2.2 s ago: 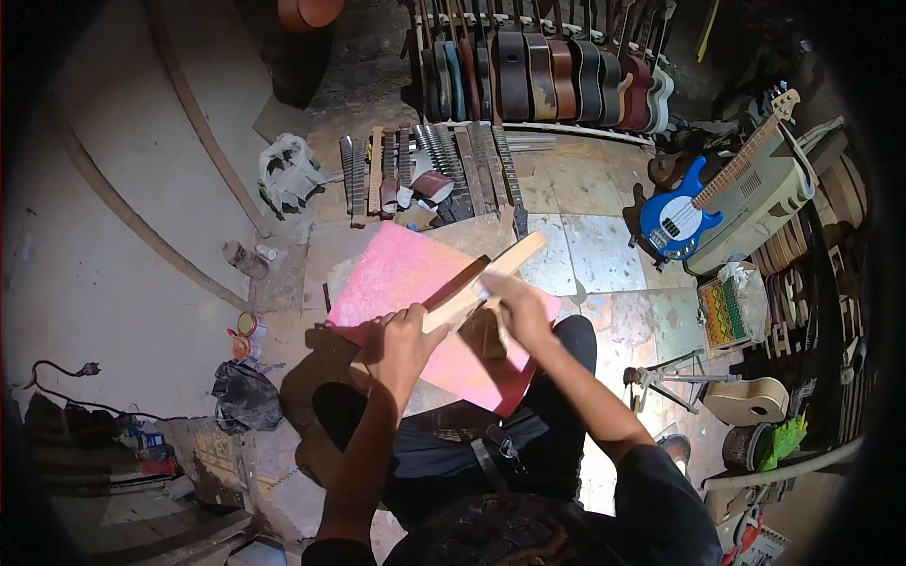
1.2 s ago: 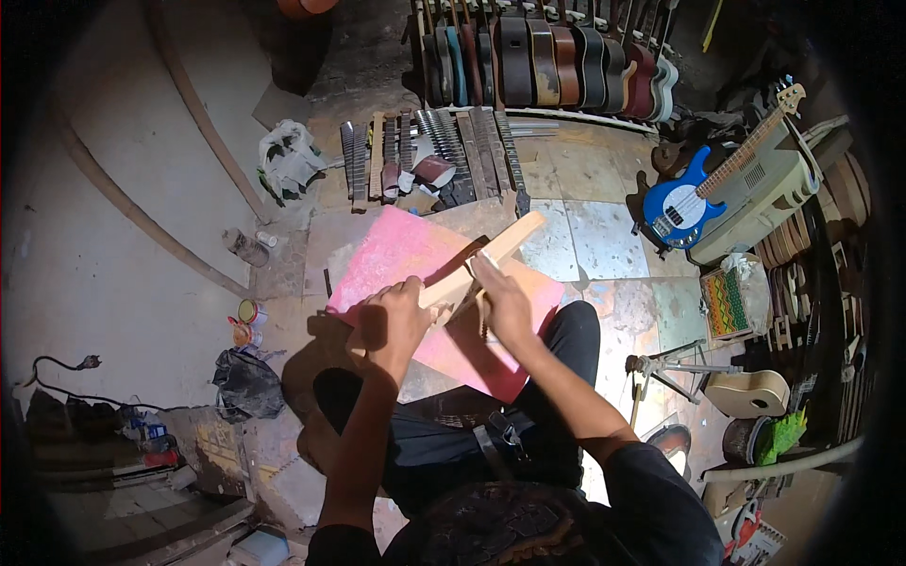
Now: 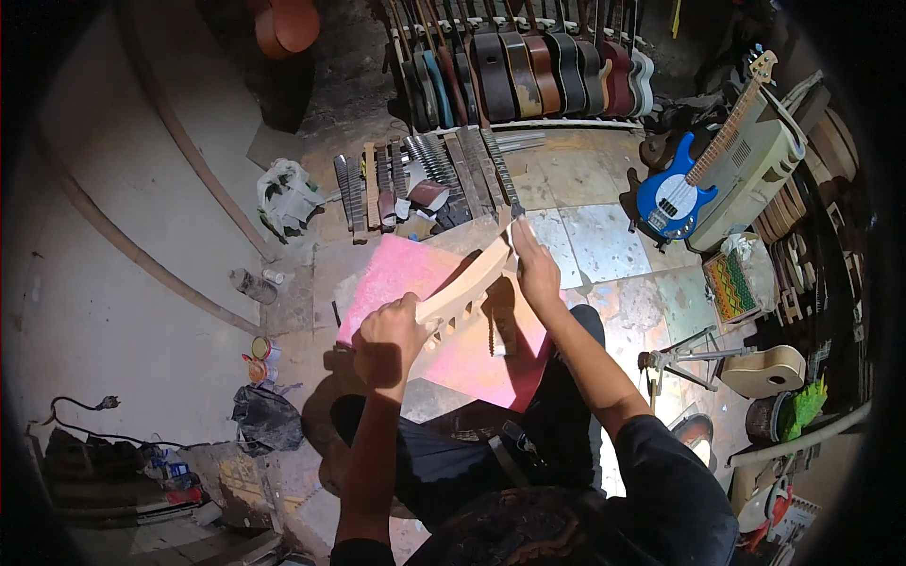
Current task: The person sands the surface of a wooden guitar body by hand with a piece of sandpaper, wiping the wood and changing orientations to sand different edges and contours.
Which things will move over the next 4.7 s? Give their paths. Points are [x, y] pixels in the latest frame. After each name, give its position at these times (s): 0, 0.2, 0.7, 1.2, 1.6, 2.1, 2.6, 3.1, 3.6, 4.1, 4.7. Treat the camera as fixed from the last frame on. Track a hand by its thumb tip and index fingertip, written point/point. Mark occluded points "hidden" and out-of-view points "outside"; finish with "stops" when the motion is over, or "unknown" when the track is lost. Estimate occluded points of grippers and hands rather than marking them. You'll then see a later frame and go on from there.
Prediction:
unfinished wooden guitar body: [453, 297] [444, 301] [467, 307] [463, 314] [466, 323] [470, 316] [459, 315] [455, 309] [461, 309] stops
small white piece of sandpaper: [514, 228] [473, 276] [523, 246] [493, 283] [507, 271] [458, 327] [523, 249] [487, 285] [527, 238] [500, 272] [507, 266]
left hand: [433, 318]/[412, 308] [427, 320]/[404, 311] [453, 329]/[433, 323] [457, 338]/[436, 332] [471, 349]/[447, 345] [472, 349]/[446, 343] [454, 336]/[430, 330] [449, 334]/[424, 327] [454, 334]/[429, 326] [448, 333]/[422, 325] [447, 332]/[427, 327]
right hand: [508, 273]/[499, 244] [477, 305]/[461, 277] [534, 273]/[521, 248] [507, 294]/[500, 271] [526, 290]/[509, 271] [491, 339]/[460, 325] [536, 271]/[520, 241] [512, 292]/[493, 273] [537, 257]/[526, 233] [517, 280]/[500, 258] [517, 282]/[500, 261]

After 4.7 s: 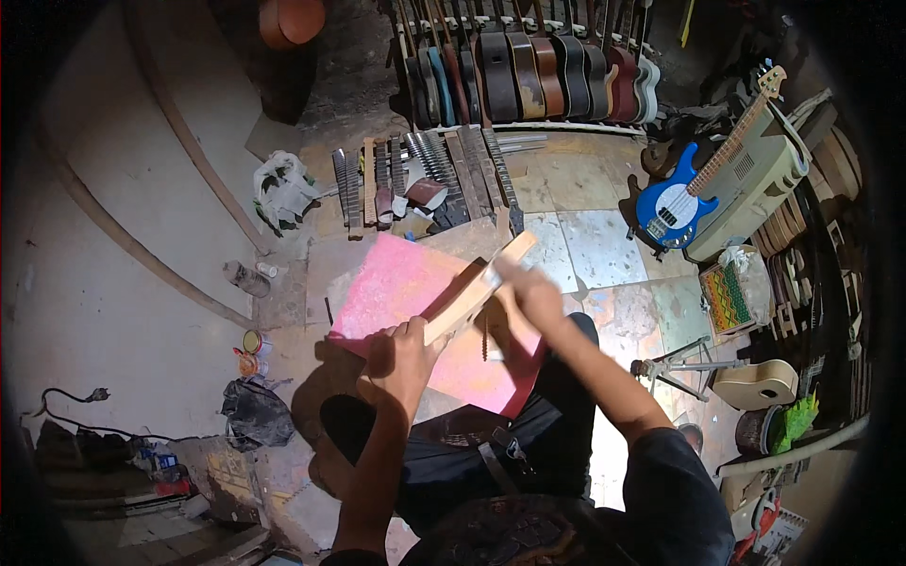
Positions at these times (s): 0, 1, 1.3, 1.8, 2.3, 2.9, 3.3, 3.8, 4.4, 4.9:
unfinished wooden guitar body: [453, 314] [439, 310] [433, 313] [438, 313] [445, 313] [460, 337] [462, 347] [460, 335] stops
small white piece of sandpaper: [497, 273] [522, 230] [520, 231] [518, 234] [515, 237] [530, 266] [500, 314] [534, 269] [553, 267] [547, 263]
left hand: [434, 340]/[414, 335] [431, 329]/[408, 325] [422, 328]/[402, 325] [430, 331]/[402, 324] [439, 333]/[414, 325] [462, 373]/[448, 361] [477, 380]/[456, 367] [473, 368]/[450, 353] [480, 379]/[458, 364] [469, 378]/[448, 364]
right hand: [506, 289]/[489, 268] [528, 249]/[522, 225] [468, 346]/[437, 300] [546, 240]/[539, 219] [522, 261]/[507, 237] [535, 286]/[524, 264] [527, 335]/[508, 317] [542, 285]/[536, 268] [568, 286]/[551, 263] [565, 295]/[553, 263]

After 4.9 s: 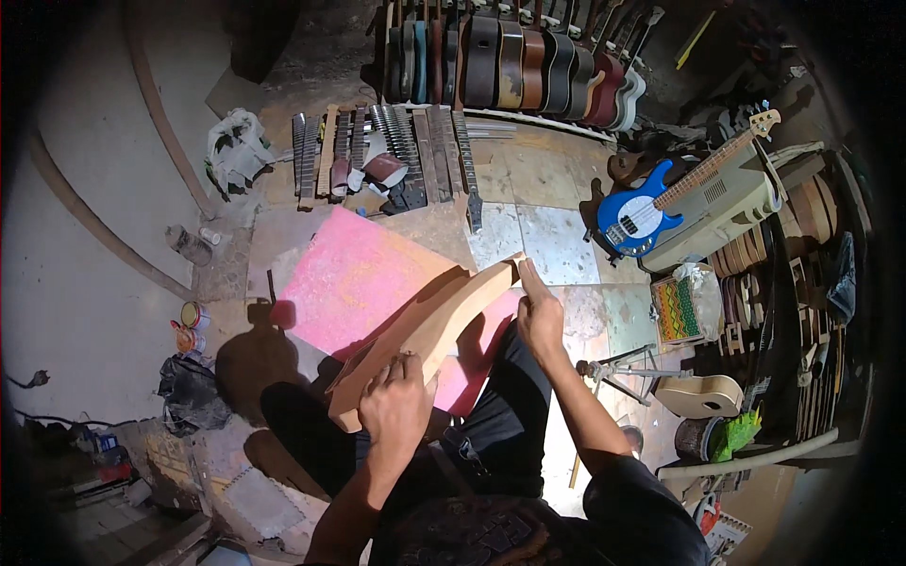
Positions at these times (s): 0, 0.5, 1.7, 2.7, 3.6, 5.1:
unfinished wooden guitar body: [430, 334] [430, 326] [425, 330] [435, 318] [421, 313] [418, 306]
small white piece of sandpaper: [521, 260] [523, 263] [512, 261] [521, 247] [501, 246] [490, 239]
left hand: [431, 376]/[411, 360] [426, 375]/[406, 355] [423, 371]/[401, 354] [424, 362]/[404, 346] [411, 345]/[385, 341] [398, 334]/[377, 321]
right hand: [535, 296]/[528, 261] [535, 290]/[532, 258] [520, 280]/[515, 246] [526, 267]/[519, 234] [499, 273]/[497, 237] [492, 274]/[482, 241]

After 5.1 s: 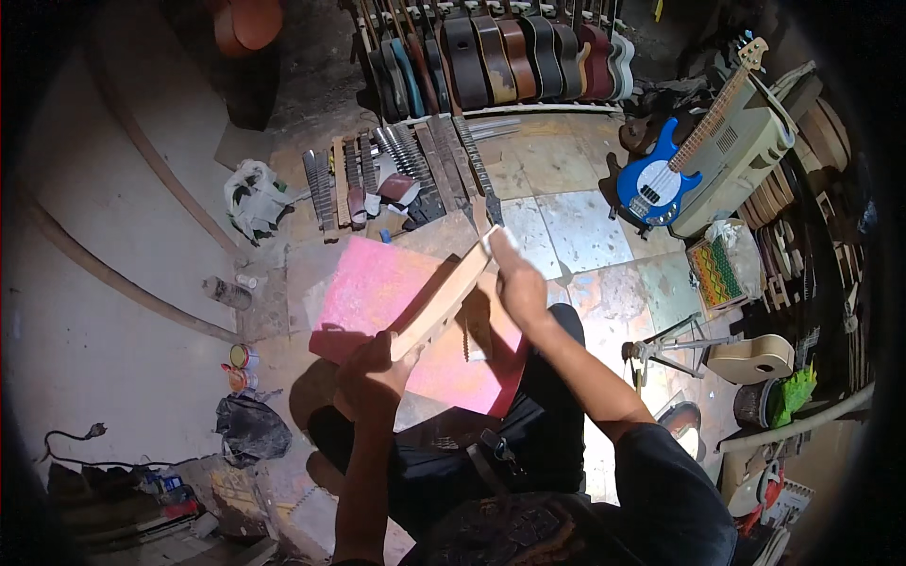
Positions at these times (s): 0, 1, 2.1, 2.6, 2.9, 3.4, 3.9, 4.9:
small white piece of sandpaper: [495, 241] [473, 265] [485, 261] [465, 277] [470, 263] [426, 318] [441, 304] [492, 226]
right hand: [505, 275]/[487, 244] [489, 292]/[474, 264] [502, 279]/[487, 260] [486, 295]/[466, 274] [491, 285]/[468, 265] [445, 344]/[421, 322] [455, 331]/[437, 309] [514, 242]/[498, 217]

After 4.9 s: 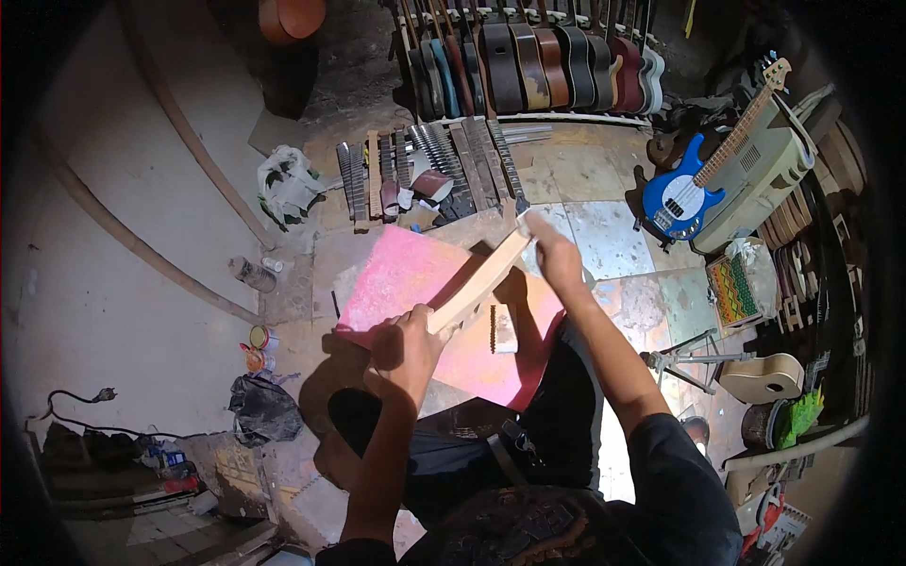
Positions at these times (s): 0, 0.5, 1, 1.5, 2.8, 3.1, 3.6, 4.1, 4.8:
unfinished wooden guitar body: [453, 308] [454, 280] [431, 296] [422, 292] [425, 285] stops
small white piece of sandpaper: [528, 224] [435, 289] [485, 217] [468, 252] stops
left hand: [444, 329]/[422, 316] [424, 306]/[396, 293] [411, 297]/[384, 286] [402, 295]/[374, 282] [394, 293]/[363, 284] stops
right hand: [547, 240]/[535, 215] [446, 320]/[431, 288] [489, 254]/[477, 217] [462, 281]/[473, 246] [466, 257]/[466, 246] stops

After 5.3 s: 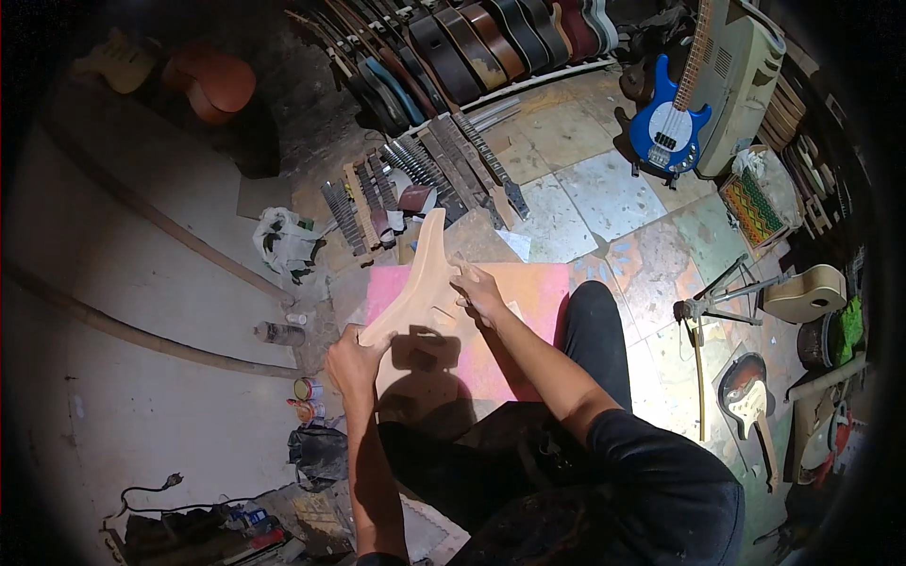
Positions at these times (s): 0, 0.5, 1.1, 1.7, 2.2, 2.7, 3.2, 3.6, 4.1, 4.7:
unfinished wooden guitar body: [419, 316] [420, 327] [428, 329] [440, 339] [436, 353] [461, 351] [465, 367] [462, 354] [456, 350] [456, 345]
small white piece of sandpaper: [456, 267] [441, 250] [407, 350] [422, 356] [463, 293] [508, 234] [488, 317] [492, 291] [512, 240] [516, 224]
left hand: [391, 335]/[362, 334] [397, 356]/[380, 339] [424, 362]/[389, 338] [435, 374]/[404, 369] [433, 379]/[403, 375] [473, 389]/[444, 384] [484, 400]/[454, 397] [473, 396]/[442, 392] [463, 389]/[431, 385] [460, 382]/[429, 379]
right hand: [451, 279]/[451, 265] [461, 278]/[443, 253] [437, 364]/[400, 356] [458, 372]/[421, 362] [490, 301]/[460, 293] [532, 251]/[515, 241] [515, 323]/[481, 319] [519, 306]/[487, 295] [539, 273]/[514, 254] [538, 262]/[511, 240]

